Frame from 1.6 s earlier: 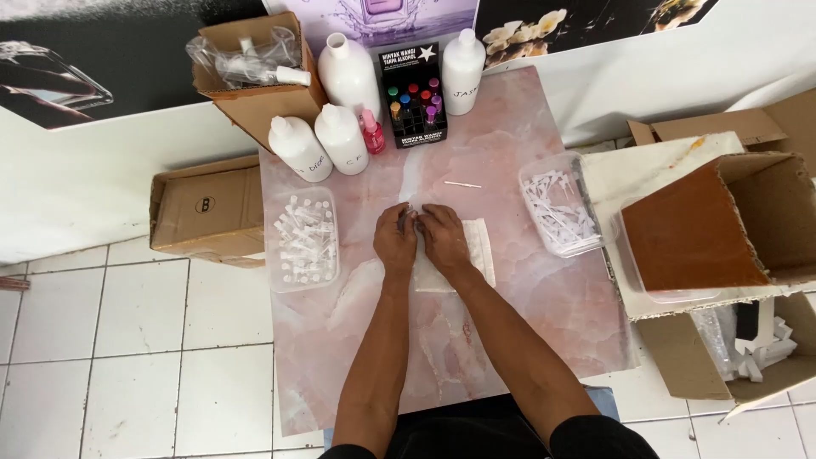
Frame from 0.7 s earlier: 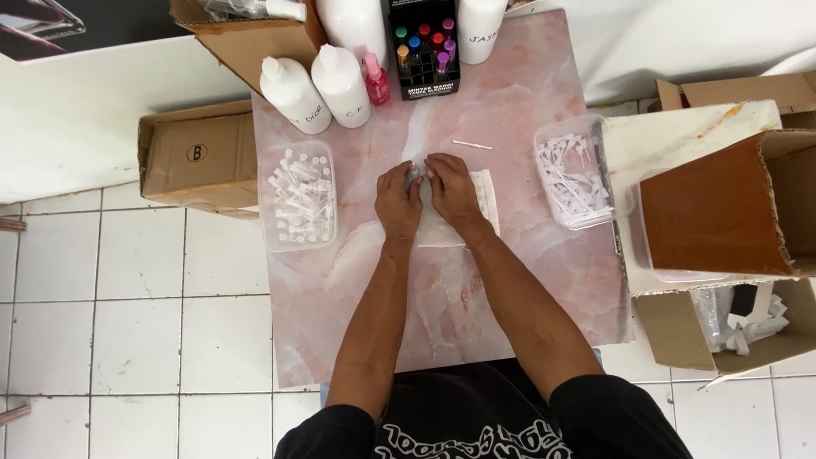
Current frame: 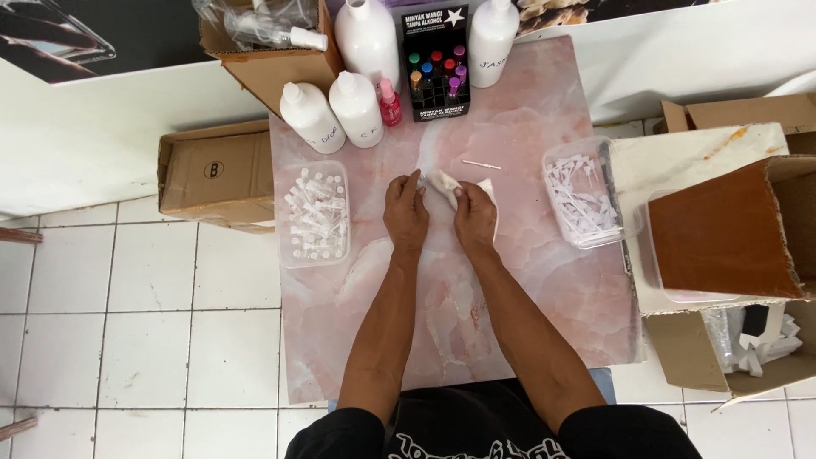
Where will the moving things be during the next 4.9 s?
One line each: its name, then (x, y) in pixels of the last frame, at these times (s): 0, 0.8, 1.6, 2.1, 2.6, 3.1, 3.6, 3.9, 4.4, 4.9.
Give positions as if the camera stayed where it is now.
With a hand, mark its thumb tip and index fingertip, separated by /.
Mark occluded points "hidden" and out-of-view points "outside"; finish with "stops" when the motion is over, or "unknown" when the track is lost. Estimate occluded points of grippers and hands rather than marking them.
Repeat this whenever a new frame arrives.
white cloth: (459, 191) (451, 199) (438, 208) (437, 211) (429, 215) (430, 214) (449, 207) (450, 208) (436, 203) (437, 201)
left hand: (418, 187)/(418, 172) (424, 193)/(427, 179) (427, 189)/(427, 183) (430, 195)/(427, 182) (421, 185)/(415, 179) (416, 185)/(420, 182) (417, 183)/(419, 188) (415, 183)/(423, 191) (420, 186)/(424, 183) (424, 189)/(427, 197)
right hand: (457, 188)/(453, 185) (430, 184)/(429, 176) (436, 189)/(435, 180) (429, 175)/(432, 178) (438, 195)/(433, 180) (437, 195)/(431, 181) (429, 198)/(429, 181) (426, 198)/(424, 182) (440, 185)/(436, 184) (441, 183)/(441, 199)

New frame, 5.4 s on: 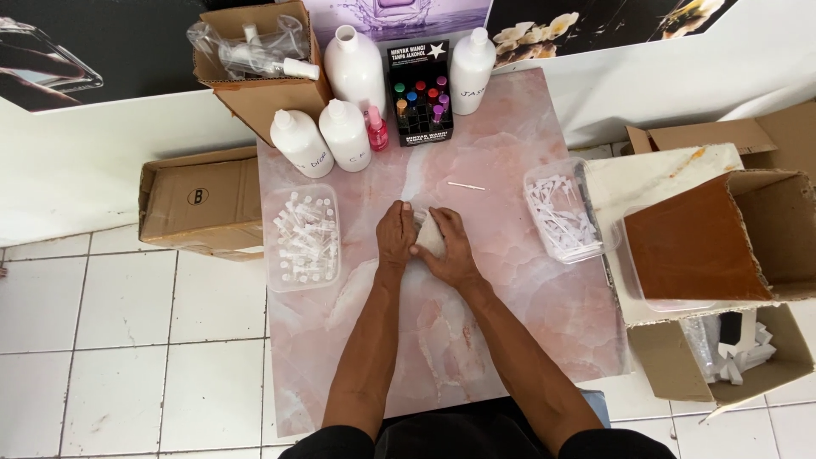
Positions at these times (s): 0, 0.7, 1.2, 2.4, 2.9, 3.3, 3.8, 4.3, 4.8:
white cloth: (430, 236) (420, 265) (416, 235) (425, 235) (425, 235) (428, 235) (426, 235) (430, 237) (438, 225)
left hand: (405, 203)/(409, 217) (402, 203)/(410, 215) (410, 209)/(411, 215) (412, 209)/(414, 209) (414, 213)/(419, 207) (418, 221)/(426, 213) (416, 229)/(418, 219) (407, 225)/(408, 208) (410, 221)/(411, 217)
right hand: (413, 245)/(430, 208) (430, 254)/(417, 255) (432, 205)/(434, 196) (417, 220)/(418, 206) (420, 220)/(421, 218) (425, 213)/(427, 209) (422, 212)/(425, 215) (420, 228)/(415, 227) (420, 225)/(414, 213)

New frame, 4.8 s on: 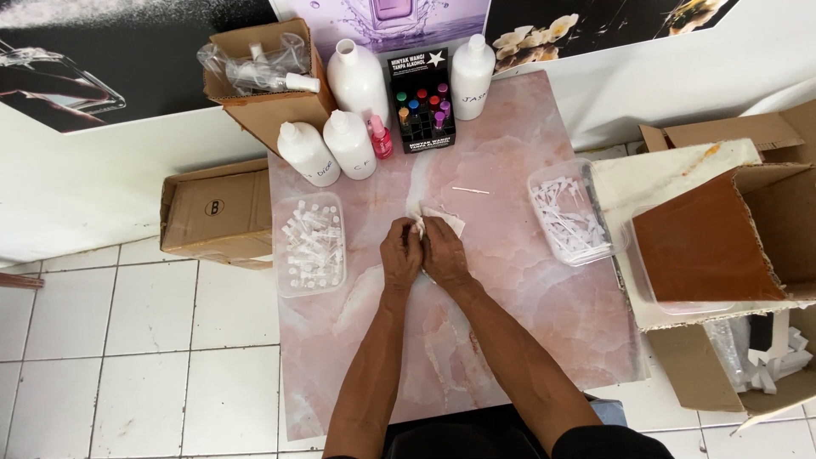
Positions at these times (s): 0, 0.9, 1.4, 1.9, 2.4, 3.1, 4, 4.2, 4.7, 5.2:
white cloth: (440, 229) (425, 242) (430, 241) (433, 237) (436, 226) (429, 230) (439, 250) (442, 282) stops
thin white stick: (471, 190) (471, 190) (471, 190) (471, 190) (471, 190) (471, 190) (471, 190) (471, 190) (456, 218) (439, 235)
left hand: (413, 226)/(414, 221) (397, 220)/(399, 218) (418, 231)/(424, 219) (419, 230)/(421, 214) (414, 226)/(412, 225) (411, 229)/(417, 226) (395, 224)/(401, 219) (399, 227)/(401, 216) (418, 227)/(421, 214) (418, 230)/(426, 216)
right hand: (422, 230)/(416, 218) (417, 231)/(423, 235) (428, 222)/(429, 222) (435, 221)/(435, 230) (417, 233)/(422, 225) (417, 231)/(415, 220) (425, 296)/(423, 271) (462, 224)/(450, 218) (466, 220)/(464, 219) (447, 234)/(444, 235)

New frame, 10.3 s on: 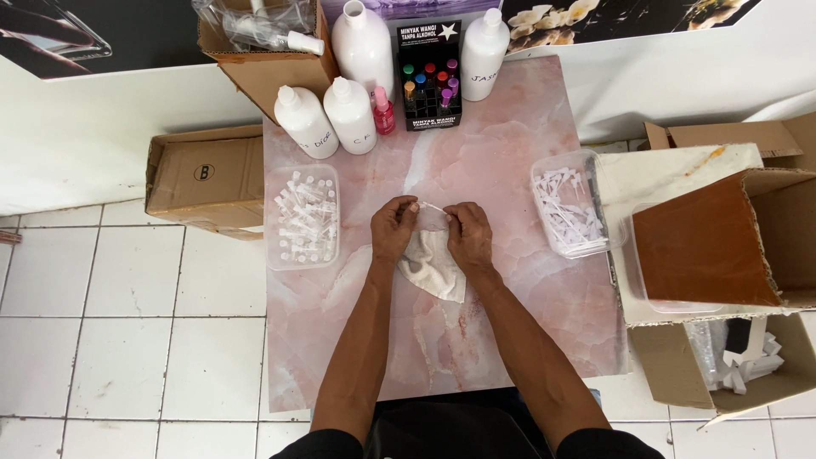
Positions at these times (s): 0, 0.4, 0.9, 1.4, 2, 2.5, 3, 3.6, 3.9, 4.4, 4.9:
small clear vial: (413, 208) (414, 213) (412, 213) (414, 209) (416, 210) (421, 210) (417, 209) (424, 221) (430, 218) (424, 217) (421, 211)
left hand: (414, 204)/(417, 198) (424, 212)/(423, 202) (423, 213)/(421, 201) (420, 210)/(419, 199) (418, 205)/(420, 201) (426, 210)/(423, 197) (425, 208)/(422, 200) (437, 226)/(432, 205) (432, 220)/(432, 206) (426, 217)/(425, 205) (422, 214)/(419, 202)

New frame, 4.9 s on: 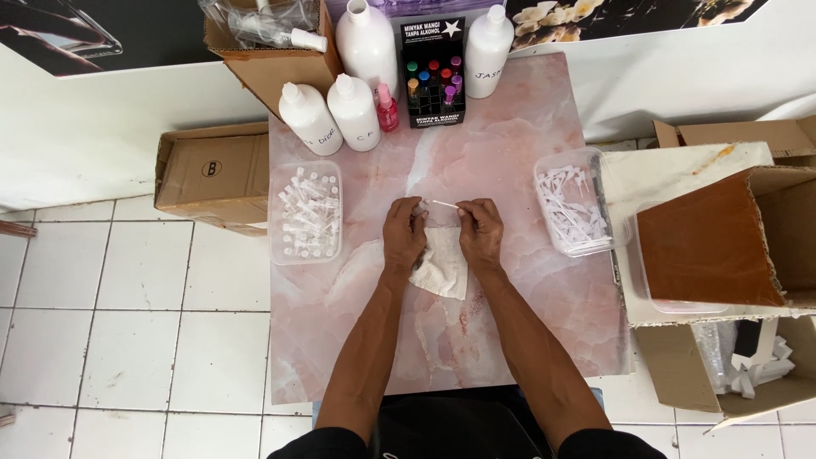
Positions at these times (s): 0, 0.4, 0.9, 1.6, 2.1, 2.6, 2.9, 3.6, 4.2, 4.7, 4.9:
right hand: (462, 207)/(455, 205) (459, 209)/(452, 207) (458, 210)/(445, 211) (447, 214)/(441, 213) (453, 209)/(449, 213) (454, 210)/(448, 212) (450, 212)/(446, 215) (453, 210)/(447, 213) (457, 212)/(444, 210) (454, 210)/(450, 208) (449, 212)/(446, 209)

